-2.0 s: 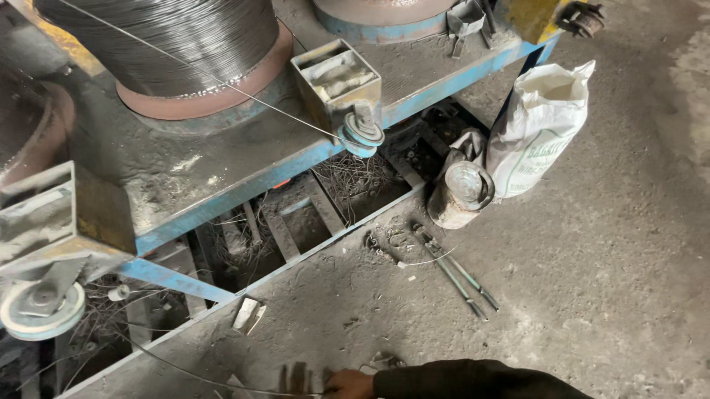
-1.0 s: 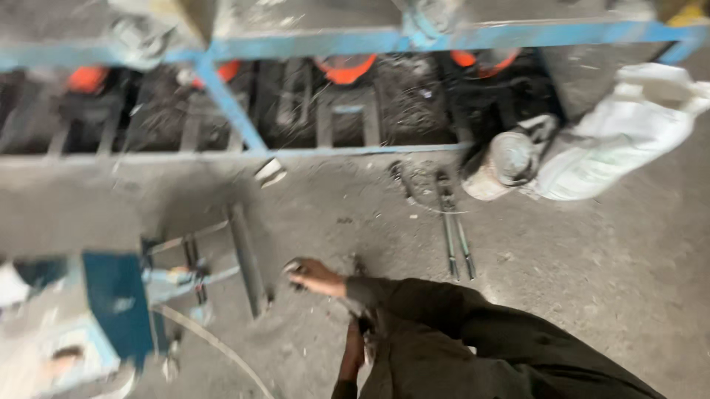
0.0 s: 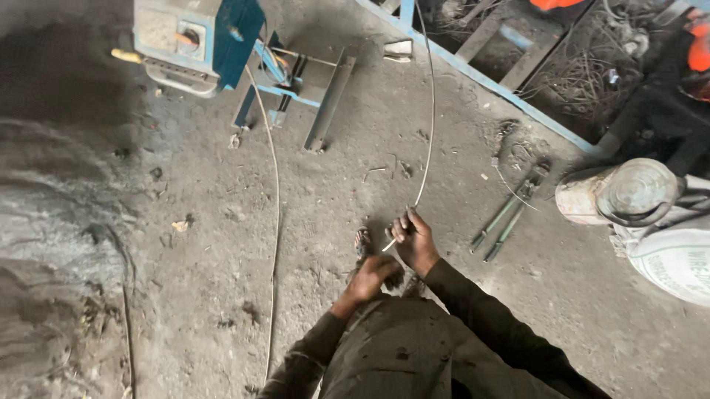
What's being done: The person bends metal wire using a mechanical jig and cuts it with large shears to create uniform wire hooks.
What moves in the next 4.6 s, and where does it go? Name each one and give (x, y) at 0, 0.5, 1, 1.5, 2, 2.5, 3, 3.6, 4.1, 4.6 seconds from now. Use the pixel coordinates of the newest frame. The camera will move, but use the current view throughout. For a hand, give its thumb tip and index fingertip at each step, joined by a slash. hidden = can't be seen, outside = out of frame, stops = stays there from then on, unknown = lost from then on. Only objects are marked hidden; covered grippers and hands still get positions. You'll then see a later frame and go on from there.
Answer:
long steel wire: (430, 133) (382, 136) (361, 181) (339, 148) (405, 62) (364, 48) (323, 5) outside outside outside
left hand: (394, 267)/(399, 272) (337, 253)/(354, 234) (256, 228)/(272, 223) (202, 191)/(213, 182) (204, 0)/outside outside outside outside outside outside/(466, 30)
right hand: (412, 207)/(407, 224) (352, 227)/(342, 235) (340, 260)/(329, 244) outside (385, 82)/(393, 80) (373, 74)/(378, 74) (360, 21)/(362, 27) outside/(326, 2) (372, 21)/(372, 26) (513, 95)/(511, 98)

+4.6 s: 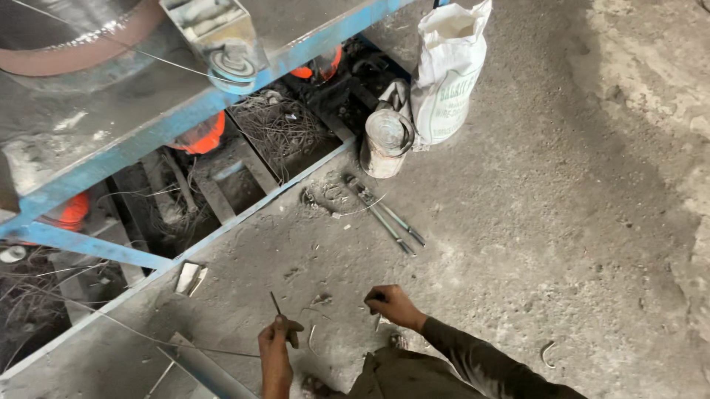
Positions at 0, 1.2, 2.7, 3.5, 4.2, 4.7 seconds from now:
long steel wire: (183, 346) (248, 242) (275, 228) (268, 251) (267, 250) (267, 204)
green-handled bolt cutters: (383, 214) (383, 214) (409, 181) (403, 205) (393, 207) (408, 202)
left hand: (279, 316)/(299, 332) (339, 214)/(335, 226) (343, 189)/(340, 203) (343, 198)/(341, 215) (343, 201)/(343, 218) (378, 208)/(370, 211)
right hand: (369, 304)/(367, 304) (408, 215)/(413, 218) (425, 190)/(430, 193) (435, 217)/(436, 214) (431, 220)/(435, 220) (419, 208)/(426, 211)

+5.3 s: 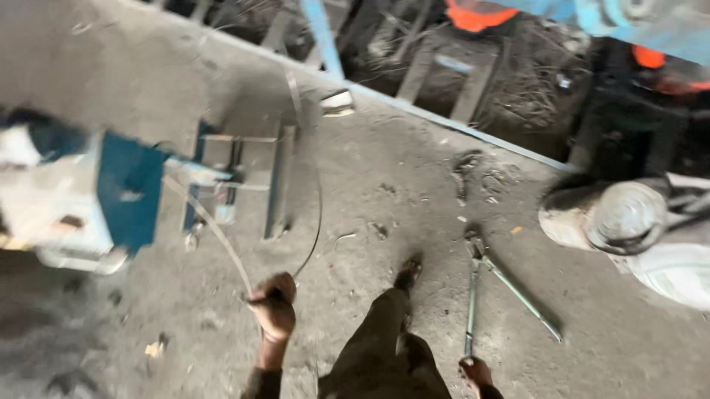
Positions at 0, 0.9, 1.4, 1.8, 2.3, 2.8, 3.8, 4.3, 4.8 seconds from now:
long steel wire: (319, 216) (203, 229) (179, 166) (187, 138) (160, 92) (170, 91) (171, 106) (170, 115) (177, 119)
green-handled bolt cutters: (494, 283) hidden hidden hidden outside stops
flat metal bar with holes: hidden (84, 239) (60, 231) (59, 228) (240, 23) (230, 110) (135, 107) (158, 104) (199, 105)
left hand: (244, 301)/(280, 300) (129, 303)/(157, 298) (105, 285)/(133, 280) (105, 261)/(136, 257) (169, 148)/(220, 179) (228, 89)/(264, 131) (245, 97)/(274, 140) (247, 98)/(271, 140) (252, 93)/(279, 129)
right hand: (453, 352)/(453, 353) (119, 247)/(118, 239) (108, 235)/(115, 228) (102, 225)/(106, 220) (273, 100)/(287, 76) (298, 233)/(280, 142) (197, 221)/(200, 156) (222, 218)/(205, 149) (250, 204)/(221, 151)

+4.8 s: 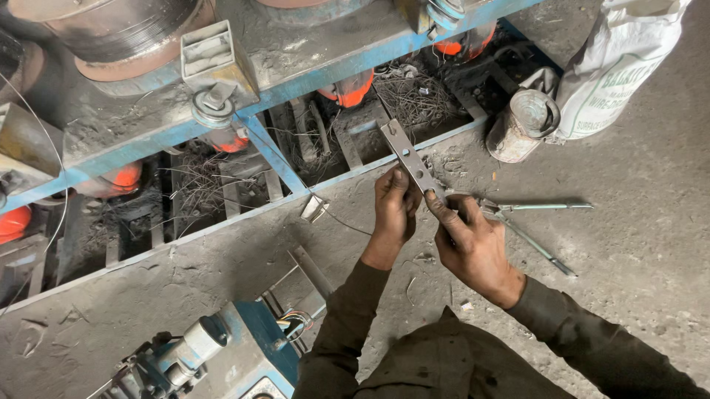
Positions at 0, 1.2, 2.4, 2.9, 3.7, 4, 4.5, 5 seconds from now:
long steel wire: (347, 225) (371, 219) (363, 227) (362, 231) (357, 234) (357, 232) (367, 168) (369, 153)
flat metal bar with holes: (416, 168) (458, 117) (415, 118) (418, 139) (396, 145) (385, 141) (376, 135) (376, 93)
left hand: (397, 169)/(417, 181) (427, 170)/(439, 191) (404, 175)/(417, 199) (395, 176)/(403, 199) (388, 175)/(407, 189) (386, 169)/(410, 185) (371, 182)/(386, 204) (376, 178)/(389, 202)
right hand: (445, 225)/(427, 193) (480, 183)/(474, 140) (427, 175)/(422, 134) (439, 189)/(430, 151) (407, 193)/(402, 159) (397, 192)/(395, 159) (419, 191)/(393, 149) (414, 146)/(388, 103)

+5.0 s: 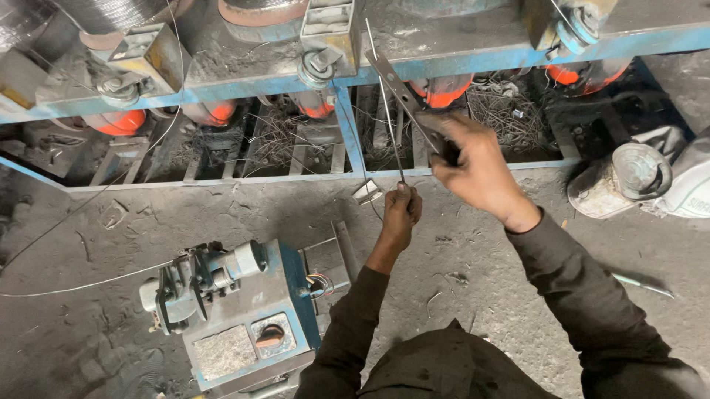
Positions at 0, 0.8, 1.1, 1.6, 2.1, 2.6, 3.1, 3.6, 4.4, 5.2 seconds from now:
long steel wire: (397, 158) (391, 154) (393, 160) (392, 148) (391, 151) (386, 151) (393, 143) (393, 149) (421, 168) (401, 124)
flat metal bar with holes: (407, 102) (407, 165) (408, 170) (407, 168) (404, 169) (394, 123) (405, 101) (395, 84) (437, 118) (409, 111)
left hand: (400, 184)/(409, 210) (399, 175)/(409, 204) (397, 167)/(413, 191) (395, 164)/(411, 187) (391, 165)/(409, 183) (393, 171)/(408, 194) (395, 177)/(404, 206) (397, 176)/(409, 203) (410, 114)/(426, 125) (403, 133)/(409, 161)
right hand: (438, 159)/(419, 114) (427, 225)/(419, 175) (432, 226)/(421, 183) (430, 224)/(420, 186) (419, 221)/(414, 191) (411, 187)/(407, 137) (434, 172)/(424, 119) (411, 162)/(407, 110) (452, 185)/(447, 144) (441, 164)/(419, 117)

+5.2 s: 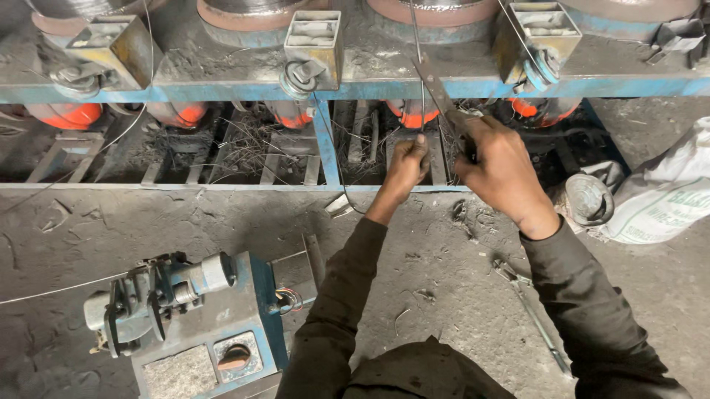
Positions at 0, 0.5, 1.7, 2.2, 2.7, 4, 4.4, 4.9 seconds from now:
long steel wire: (422, 122) (400, 129) (257, 180) (180, 258) (139, 282) (298, 338) (292, 343) (268, 315)
flat metal bar with holes: (443, 104) (419, 114) (253, 192) (71, 283) outside (195, 370) (208, 374) (208, 374)
left hand: (422, 131)/(423, 160) (401, 135)/(402, 161) (261, 183)/(280, 192) (211, 274)/(243, 283) (233, 287)/(258, 294) (313, 321)/(338, 283) (306, 322)/(332, 285) (263, 314)/(308, 282)
right hand: (463, 161)/(451, 111) (425, 173)/(424, 128) (305, 233)/(278, 200) (182, 279)/(130, 259) (113, 321)/(60, 306) (226, 364)/(216, 365) (234, 372)/(236, 370) (322, 295)/(317, 286)

